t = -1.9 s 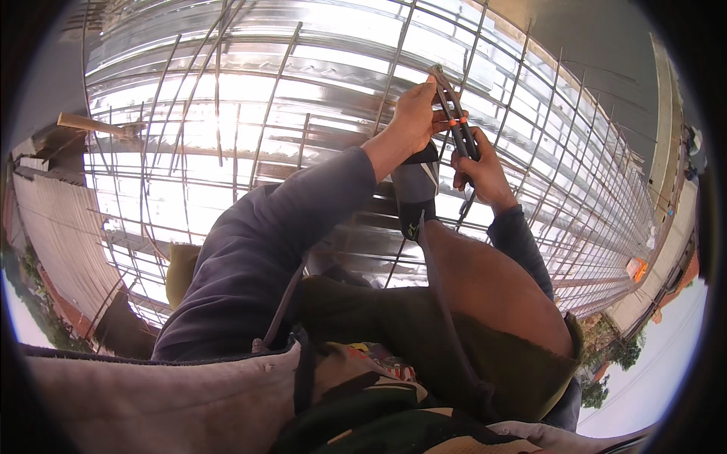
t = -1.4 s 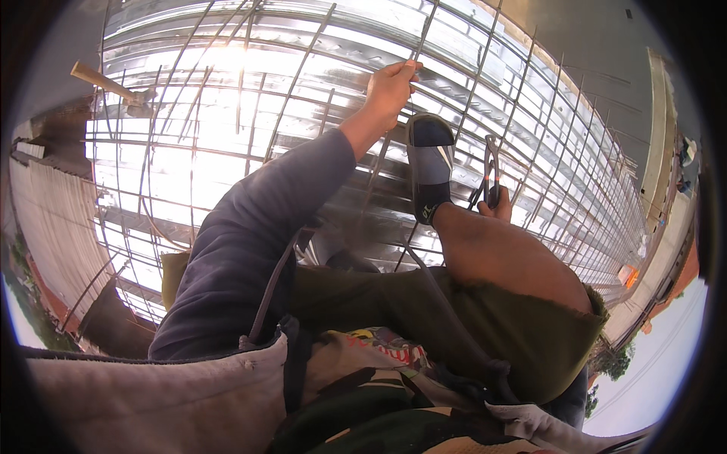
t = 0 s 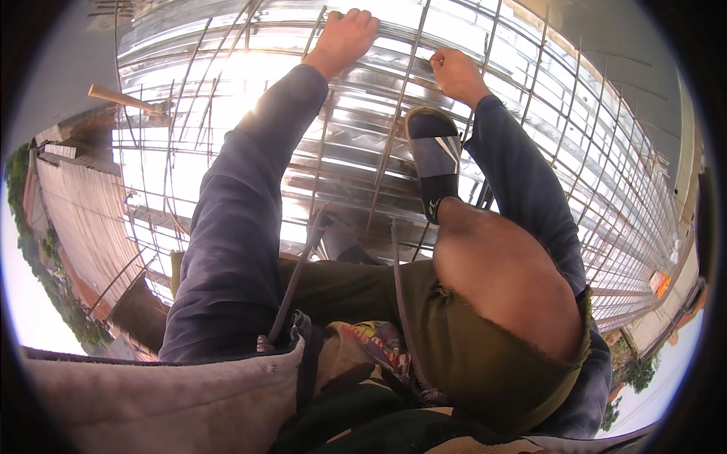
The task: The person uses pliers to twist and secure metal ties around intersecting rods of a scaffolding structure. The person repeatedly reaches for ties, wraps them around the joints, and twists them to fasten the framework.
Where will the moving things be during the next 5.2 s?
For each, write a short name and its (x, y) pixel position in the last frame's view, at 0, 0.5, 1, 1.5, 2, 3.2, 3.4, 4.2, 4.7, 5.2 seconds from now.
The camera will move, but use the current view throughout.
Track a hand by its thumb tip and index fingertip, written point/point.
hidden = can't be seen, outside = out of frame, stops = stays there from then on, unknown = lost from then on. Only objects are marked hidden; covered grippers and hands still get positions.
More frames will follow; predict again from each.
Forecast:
metal pliers with orange-banded dark handles: (485, 195) (485, 195) (485, 195) (485, 195) (485, 195) (485, 195) (485, 195) (499, 168) (509, 161) (430, 18)
thin metal tie wire: (425, 59) (423, 57) (412, 48) (411, 46) (423, 44) (425, 29) (430, 42) (446, 46) (468, 61) (452, 50)
left hand: (375, 34)/(370, 24) (375, 34)/(373, 24) (385, 35)/(374, 30) (392, 32)/(384, 28) (411, 29)/(413, 26) (427, 40)/(413, 21) (426, 38)/(416, 20) (442, 43)/(434, 39) (452, 47)/(462, 53) (462, 51)/(473, 59)
right hand: (435, 62)/(436, 64) (434, 63)/(434, 60) (427, 55)/(429, 54) (420, 54)/(423, 56) (426, 55)/(427, 56) (434, 29)/(437, 27) (432, 61)/(435, 59) (493, 180)/(516, 180) (510, 178)/(514, 173) (497, 36)/(487, 21)

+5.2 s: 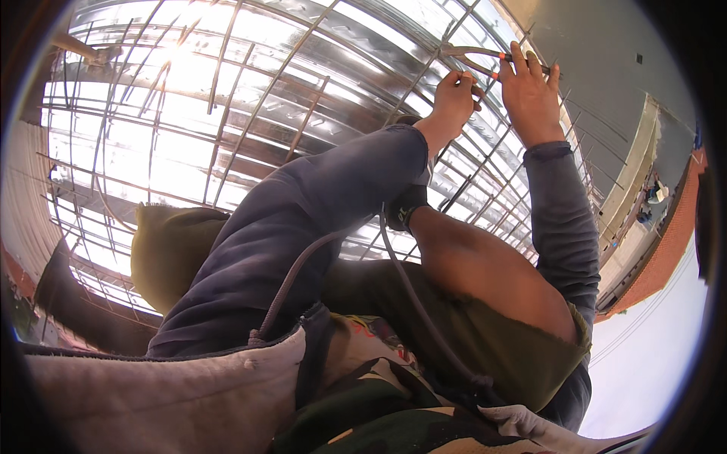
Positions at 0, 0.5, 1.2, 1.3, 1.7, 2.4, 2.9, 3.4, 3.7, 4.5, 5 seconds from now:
metal pliers with orange-banded dark handles: (493, 62) (474, 42) (462, 55) (465, 60) (481, 89) (504, 62) (507, 80) (511, 71) (514, 80) (512, 106) (464, 130)
thin metal tie wire: (459, 68) (464, 68) (463, 69) (462, 70) hidden hidden hidden hidden hidden hidden (531, 140)
left hand: (469, 73)/(475, 84) (476, 72)/(483, 80) (487, 72)/(497, 80) (484, 81)/(494, 88) (485, 87)/(484, 72) (502, 69)/(503, 59) (503, 87)/(509, 77) (507, 75)/(508, 71) (505, 80)/(504, 80) (533, 87)/(521, 89) (521, 148)/(481, 96)
right hand: (515, 79)/(510, 60) (516, 63)/(512, 43) (507, 79)/(507, 68) (507, 85)/(509, 76) (495, 115)/(496, 95) (527, 63)/(527, 60) (527, 88)/(525, 65) (528, 78)/(533, 74) (521, 84)/(532, 83) (503, 133)/(513, 123) (538, 151)/(523, 143)

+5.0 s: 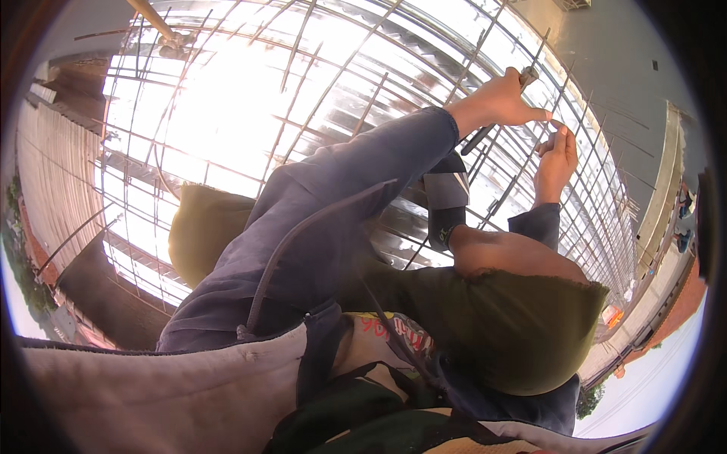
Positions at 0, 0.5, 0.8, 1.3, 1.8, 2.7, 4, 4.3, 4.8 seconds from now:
metal pliers with orange-banded dark handles: (498, 111) (404, 107) (407, 114) (404, 142) stops
thin metal tie wire: (557, 118) (496, 35) (442, 25) (472, 31) (498, 37) (454, 47) (414, 71) (407, 52) (392, 50)
left hand: (549, 121)/(508, 87) (403, 114)/(399, 107) (410, 121)/(391, 116) (343, 126)/(326, 109) (346, 62)/(339, 53) (371, 73)/(362, 65) (380, 69)/(367, 67) (381, 52)/(373, 68) (382, 51)/(374, 57)
right hand: (565, 127)/(551, 124) (507, 54)/(492, 52) (461, 45)/(442, 47) (481, 62)/(472, 58) (499, 62)/(486, 52) (468, 68)/(458, 59) (430, 78)/(427, 75) (428, 54)/(422, 52) (408, 49)/(400, 46)

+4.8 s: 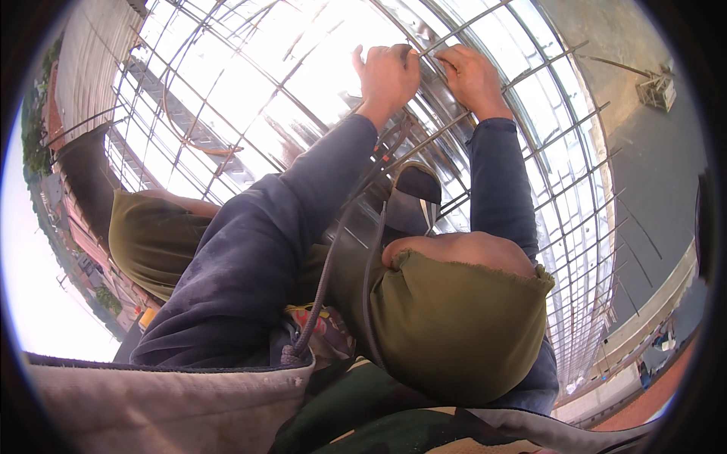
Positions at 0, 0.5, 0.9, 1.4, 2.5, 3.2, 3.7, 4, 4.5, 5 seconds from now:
metal pliers with orange-banded dark handles: (386, 150) (386, 150) (386, 150) hidden (380, 146) (389, 169) (502, 191) (508, 126) (474, 55) (444, 50)
thin metal tie wire: (428, 54) (431, 54) (435, 52) (425, 46) (420, 49) (451, 17) outside hidden hidden hidden
left hand: (415, 51)/(409, 54) (419, 55)/(418, 54) (423, 59)/(423, 55) (430, 57)/(426, 59) (417, 62)/(418, 43) outside outside (620, 102)/(621, 107) (584, 38)/(586, 41) (538, 3)/(543, 6)
right hand: (445, 60)/(438, 54) (447, 63)/(445, 59) (451, 51)/(452, 52) (425, 39)/(427, 37) (373, 159)/(393, 134) (412, 145)/(411, 129) (514, 191)/(532, 171) (523, 192)/(527, 180) (518, 68)/(521, 46) (492, 77)/(495, 50)

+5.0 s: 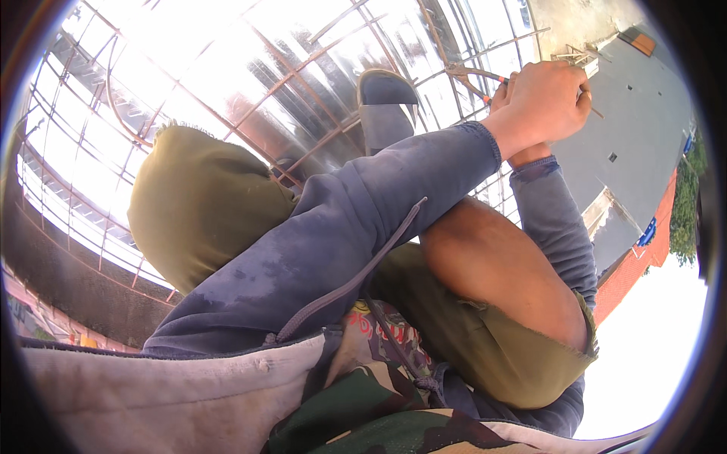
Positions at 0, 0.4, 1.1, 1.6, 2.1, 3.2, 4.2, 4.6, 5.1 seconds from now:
metal pliers with orange-banded dark handles: (482, 82) (460, 75) (492, 111) (503, 96) (498, 116) (507, 101) (499, 121) (505, 114) (502, 116)
left hand: (578, 100)/(576, 95) (531, 73)/(532, 71) (486, 108)/(502, 89) (508, 106)/(504, 104) (501, 119)/(508, 112) (511, 110)/(512, 102) (497, 124)/(507, 114) (504, 119)/(508, 109) (490, 117)/(509, 103)
right hand: (498, 102)/(503, 80) (502, 115)/(498, 103) (500, 127)/(495, 130) (523, 118)/(531, 103) (498, 149)/(510, 145) (531, 118)/(535, 110) (496, 140)/(502, 142) (519, 132)/(523, 138) (500, 137)/(507, 124)

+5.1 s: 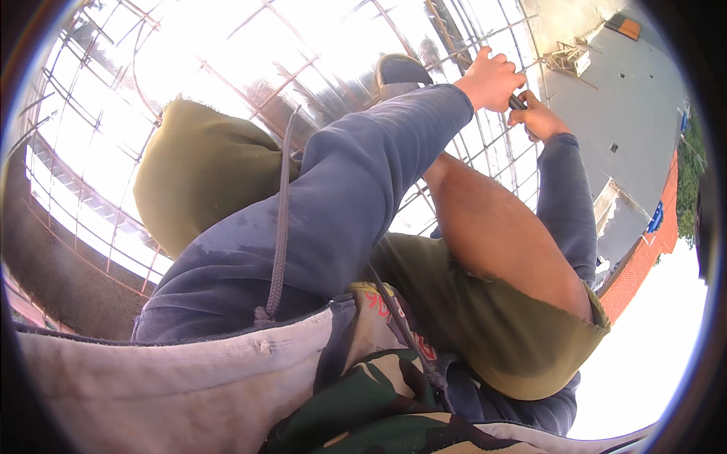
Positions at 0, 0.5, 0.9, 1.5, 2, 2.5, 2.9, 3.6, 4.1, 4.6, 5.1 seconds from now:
metal pliers with orange-banded dark handles: (511, 99) (492, 98) (513, 115) hidden hidden (527, 123) stops
thin metal tie wire: hidden hidden hidden (505, 55) (503, 47) (527, 61) (518, 61) (512, 38) (508, 23) (513, 17) (519, 23)
left hand: (500, 101)/(516, 87) (471, 66)/(469, 60) (501, 39)/(495, 38) (510, 42)/(507, 42) (510, 38)/(499, 40) (506, 20)/(498, 9) (509, 25)/(499, 18) (512, 22)/(499, 14) (518, 18)/(517, 1) (512, 9)/(505, 2) (518, 20)/(521, 14)
right hand: (512, 118)/(516, 107) (500, 118)/(507, 136) (526, 146)/(530, 137) (500, 78)/(508, 69) (505, 56)/(504, 53) (534, 67)/(532, 66) (527, 70)/(526, 68) (534, 58)/(533, 58) (515, 30)/(512, 31) (517, 23)/(512, 25) (525, 21)/(521, 21)

